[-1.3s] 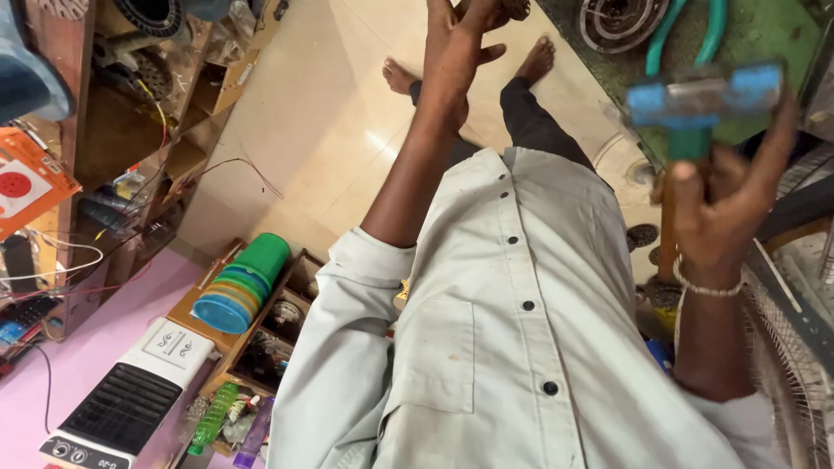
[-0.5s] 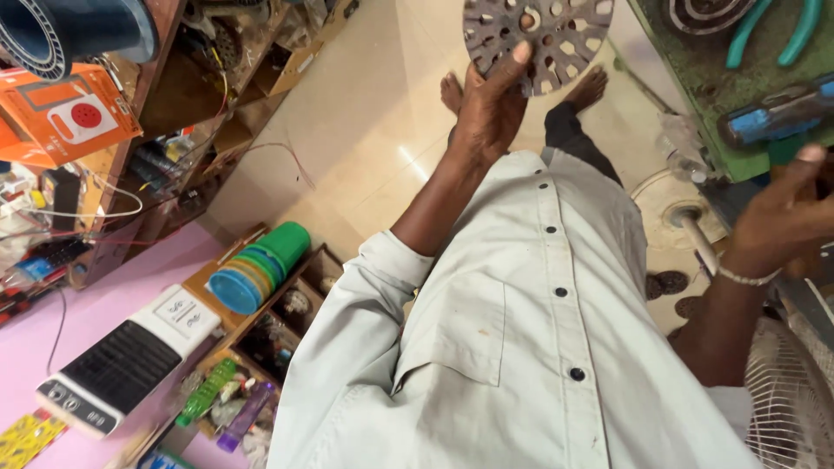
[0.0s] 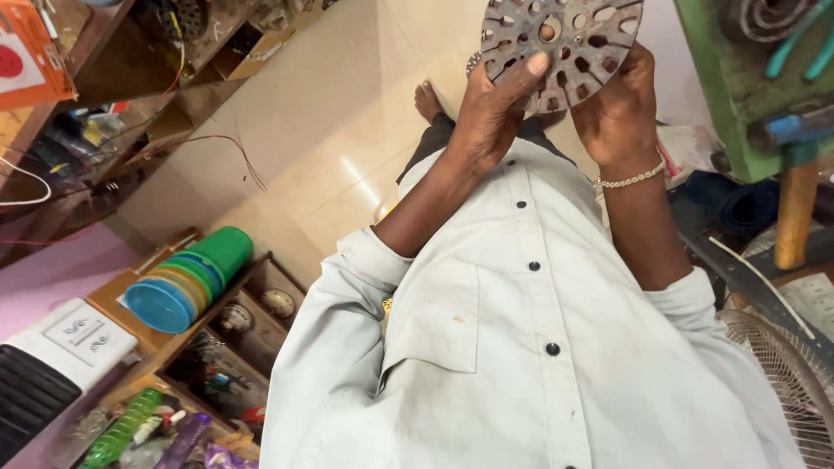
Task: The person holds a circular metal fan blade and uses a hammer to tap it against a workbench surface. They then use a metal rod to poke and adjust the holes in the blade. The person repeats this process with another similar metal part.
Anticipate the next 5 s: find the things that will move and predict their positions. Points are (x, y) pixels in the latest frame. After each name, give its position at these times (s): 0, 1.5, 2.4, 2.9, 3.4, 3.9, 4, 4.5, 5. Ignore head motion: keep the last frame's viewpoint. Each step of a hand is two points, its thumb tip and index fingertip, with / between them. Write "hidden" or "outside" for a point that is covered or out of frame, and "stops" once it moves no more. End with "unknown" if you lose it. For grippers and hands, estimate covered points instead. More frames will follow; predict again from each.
round slotted metal disc: (558, 31) (311, 170) (184, 210) (202, 180) (240, 141) (169, 189) (158, 194) (123, 202) (105, 202)
left hand: (534, 62)/(542, 34) (314, 210)/(310, 171) (153, 262)/(164, 213) (130, 223)/(171, 180) (104, 223)/(151, 193) (100, 217)/(103, 167) (104, 215)/(104, 168) (94, 224)/(94, 194) (101, 219)/(101, 194)
right hand: (582, 56)/(574, 37) (365, 167)/(348, 150) (237, 210)/(204, 206) (252, 183)/(249, 178) (261, 148)/(248, 129) (206, 161)/(219, 168) (180, 159)/(181, 166) (119, 218)/(140, 174) (85, 227)/(102, 186)

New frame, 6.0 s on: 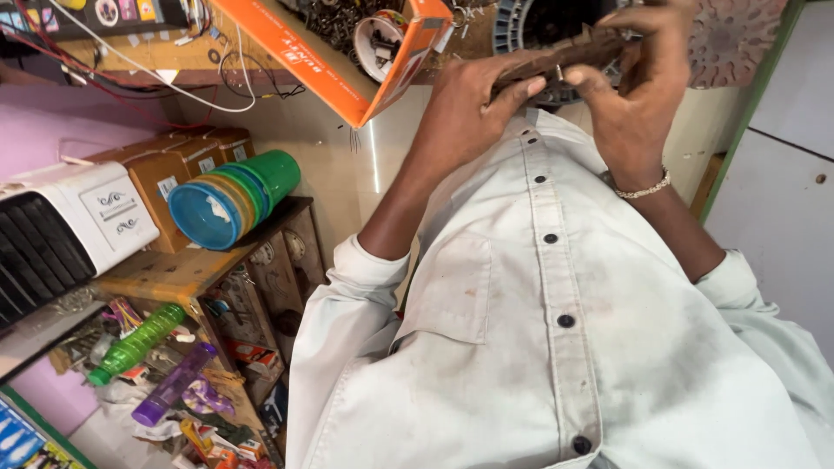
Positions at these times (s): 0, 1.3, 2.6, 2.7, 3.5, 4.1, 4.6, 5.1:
hammer with blue head and wooden handle: hidden hidden (805, 250) (811, 250) (807, 180) outside (794, 203) (829, 166)
round slotted metal disc: (558, 59) (775, 86) hidden hidden (678, 137) (774, 133) (773, 146) (766, 154)
left hand: (541, 83)/(546, 51) (776, 83)/(758, 71) (774, 86)/(754, 92) (767, 79)/(751, 85) (673, 141)/(669, 131) (788, 149)/(784, 120) (767, 175)/(775, 121) (755, 168)/(762, 128)
right hand: (569, 65)/(606, 40) outside (802, 248)/(790, 233) (801, 247)/(797, 233) (798, 176)/(804, 161) (805, 223)/outside (771, 217)/(829, 189) (812, 177)/outside

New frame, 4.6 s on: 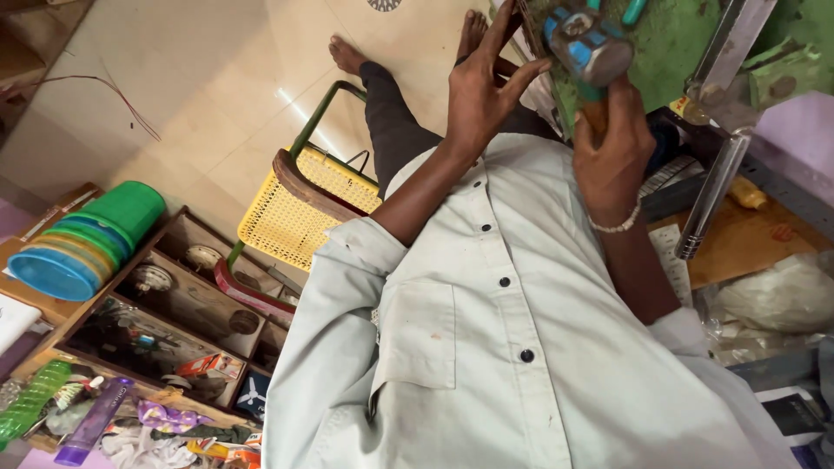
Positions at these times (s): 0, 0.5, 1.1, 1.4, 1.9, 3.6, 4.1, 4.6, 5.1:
hammer with blue head and wooden handle: (592, 85) (589, 35) (577, 38) (625, 50) (597, 55) (595, 48) (585, 31) (565, 35) (578, 27)
round slotted metal disc: (528, 26) (541, 25) (535, 32) hidden hidden hidden (501, 22) (498, 20) (495, 27)
left hand: (546, 63)/outside (543, 45)/outside (531, 49)/(505, 5) (534, 42)/(511, 10) (508, 19)/(481, 31) unknown
right hand: (580, 110)/(619, 52) (580, 57)/(607, 4) (577, 53)/(591, 6) (607, 57)/(628, 35) (579, 69)/(600, 27) (573, 29)/(582, 48) (569, 38)/outside (552, 53)/outside (552, 41)/outside

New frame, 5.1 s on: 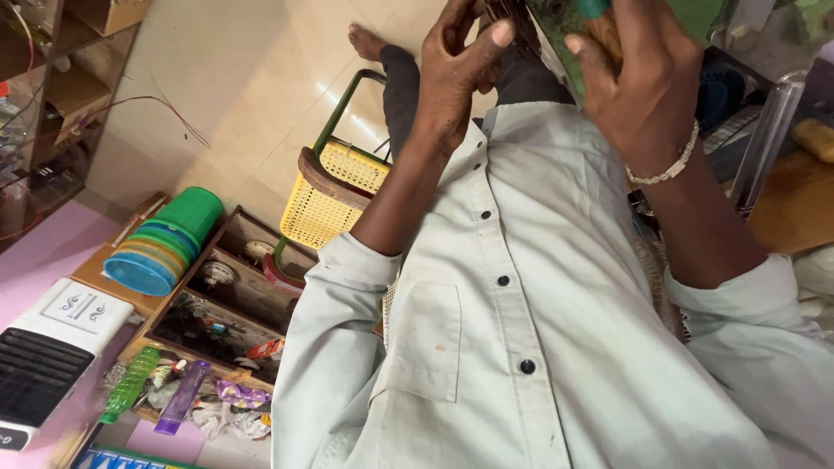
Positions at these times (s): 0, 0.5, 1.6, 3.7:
hammer with blue head and wooden handle: (599, 23) (552, 15) (578, 7) hidden
round slotted metal disc: (513, 23) (508, 18) (493, 12) hidden
left hand: (502, 30)/outside (501, 25)/outside outside (185, 119)/(217, 91)
right hand: (572, 39)/outside (553, 37)/outside (559, 6)/outside unknown

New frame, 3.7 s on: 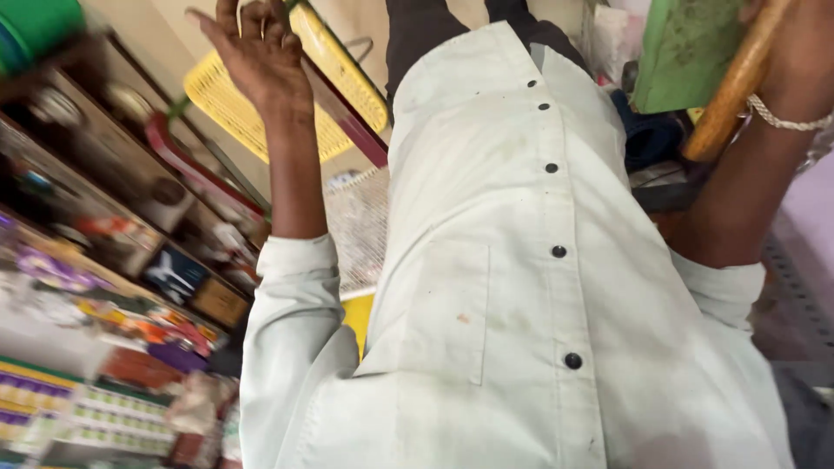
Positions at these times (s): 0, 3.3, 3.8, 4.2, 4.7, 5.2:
round slotted metal disc: hidden hidden (388, 94) (436, 87) (410, 134) (363, 188)
left hand: (199, 14)/outside (343, 111)/(327, 91) (371, 124)/(345, 103) (375, 174)/(332, 114) (359, 131)/(386, 107) (332, 146)/(348, 122)

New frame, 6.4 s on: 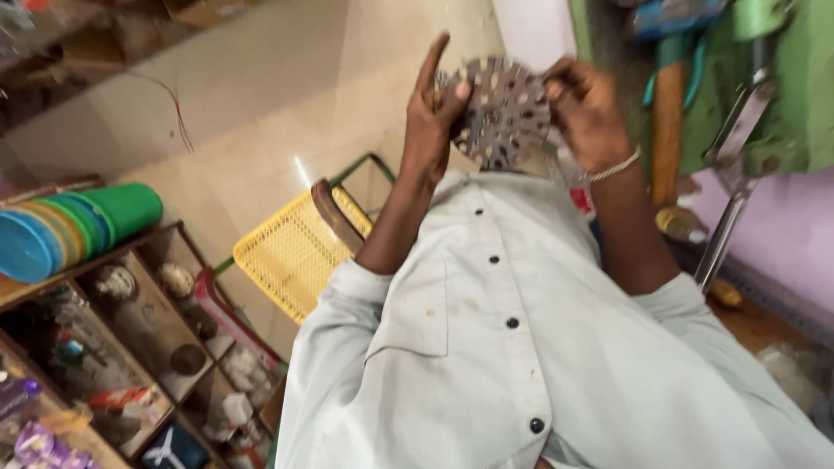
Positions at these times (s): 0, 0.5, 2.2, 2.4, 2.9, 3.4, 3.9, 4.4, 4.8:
round slotted metal disc: (500, 112) (505, 123) (251, 149) (237, 132) (264, 62) (214, 94) (285, 39) outside outside
left hand: (471, 86)/(444, 37) (471, 97)/(473, 85) (206, 157)/(211, 148) (184, 134)/(192, 121) (200, 55)/(209, 44) (157, 96)/(167, 90) (213, 18)/(209, 11) outside outside
right hand: (551, 87)/(546, 88) (544, 111)/(535, 108) unknown

